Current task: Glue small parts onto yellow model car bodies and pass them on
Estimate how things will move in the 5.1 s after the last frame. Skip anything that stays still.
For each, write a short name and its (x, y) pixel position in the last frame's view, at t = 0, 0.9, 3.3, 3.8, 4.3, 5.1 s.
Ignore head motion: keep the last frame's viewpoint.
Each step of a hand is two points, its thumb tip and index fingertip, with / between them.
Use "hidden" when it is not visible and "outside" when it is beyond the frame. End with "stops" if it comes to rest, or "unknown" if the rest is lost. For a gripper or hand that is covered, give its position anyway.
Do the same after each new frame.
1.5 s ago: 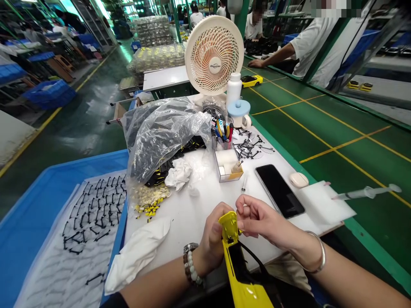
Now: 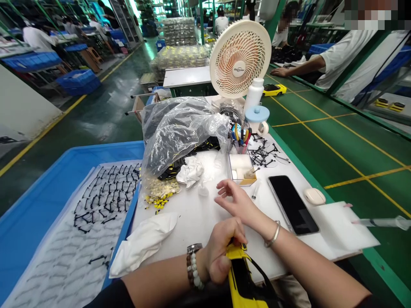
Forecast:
yellow model car body: (245, 286) (268, 277) hidden hidden (238, 245) (263, 269)
white glue squeeze bottle: (204, 186) (313, 245) hidden hidden hidden hidden
thin metal applicator stick: (253, 172) (253, 172) (253, 172) (253, 172) (253, 172) (267, 243)
left hand: (226, 264)/(244, 252) (229, 203)/(247, 223) unknown
right hand: (216, 200)/(218, 189) (317, 247)/(312, 238) (201, 191)/(193, 179) (204, 193)/(201, 182) (262, 175)/(270, 162) (289, 243)/(297, 237)

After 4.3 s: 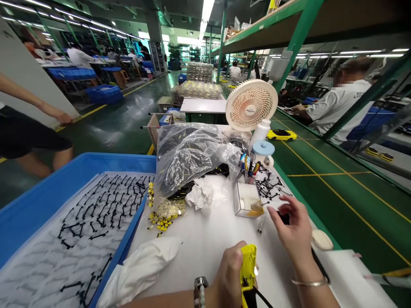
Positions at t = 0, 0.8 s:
yellow model car body: (250, 287) outside
thin metal applicator stick: (264, 204) (284, 283)
left hand: (234, 245)/(252, 267) (243, 236)/(257, 263)
right hand: (273, 209)/(282, 198) (310, 290)/(319, 283)

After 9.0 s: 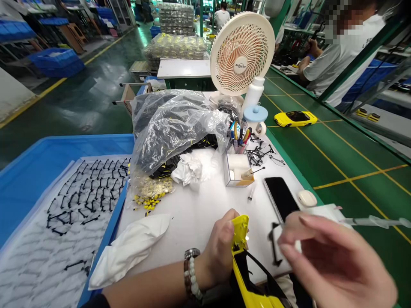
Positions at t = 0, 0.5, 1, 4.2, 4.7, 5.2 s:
yellow model car body: (254, 282) (250, 281) (250, 284) (253, 277) (250, 274) (257, 279)
small black plastic hinge piece: (275, 245) (249, 230) (248, 229) hidden hidden hidden
left hand: (229, 220)/(243, 235) (230, 220)/(239, 235) (237, 226)/(244, 235) (243, 268)/(266, 244) (259, 274)/(265, 257) (258, 260)/(262, 257)
right hand: (281, 247)/(291, 225) (261, 242)/(260, 232) (261, 239)/(259, 235) unknown

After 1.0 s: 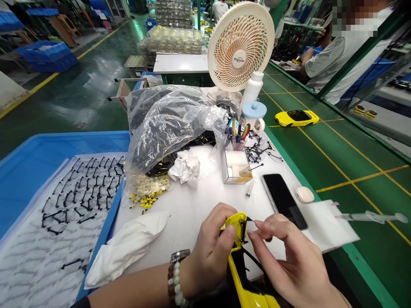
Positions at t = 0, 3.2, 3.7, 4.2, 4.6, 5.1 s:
yellow model car body: (247, 282) (250, 275) (247, 272) (254, 277) stops
black and yellow door panel with window: hidden (264, 258) (263, 259) (266, 255) (255, 244) (253, 235)
left hand: (234, 224)/(241, 232) (240, 266)/(263, 242) (256, 271)/(262, 255) (255, 257)/(259, 254) (253, 254)/(252, 255) (246, 249)/(245, 244)

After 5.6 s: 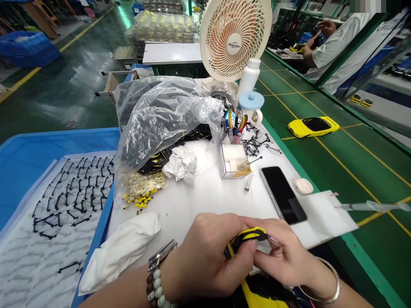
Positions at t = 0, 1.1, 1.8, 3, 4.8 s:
yellow model car body: (260, 289) (262, 288) (262, 294) (275, 299) (266, 278)
black and yellow door panel with window: (250, 239) (252, 227) (254, 233) hidden hidden
left hand: (249, 247)/(252, 252) (247, 236)/(247, 234) (248, 242)/(249, 240) outside/(287, 280) unknown
right hand: (247, 249)/(232, 221) outside/(278, 297) outside (300, 215)/(295, 210) (289, 272)/(281, 265)

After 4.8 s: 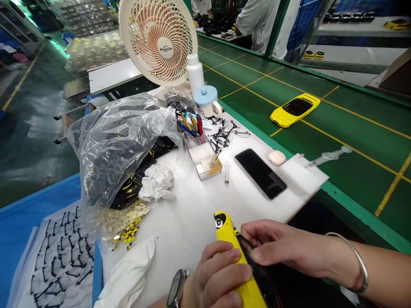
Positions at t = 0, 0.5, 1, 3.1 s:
yellow model car body: (243, 269) (241, 272) (235, 252) outside
right hand: (252, 260)/(256, 250) (252, 259)/(249, 259) outside/(229, 231) (375, 128)/outside

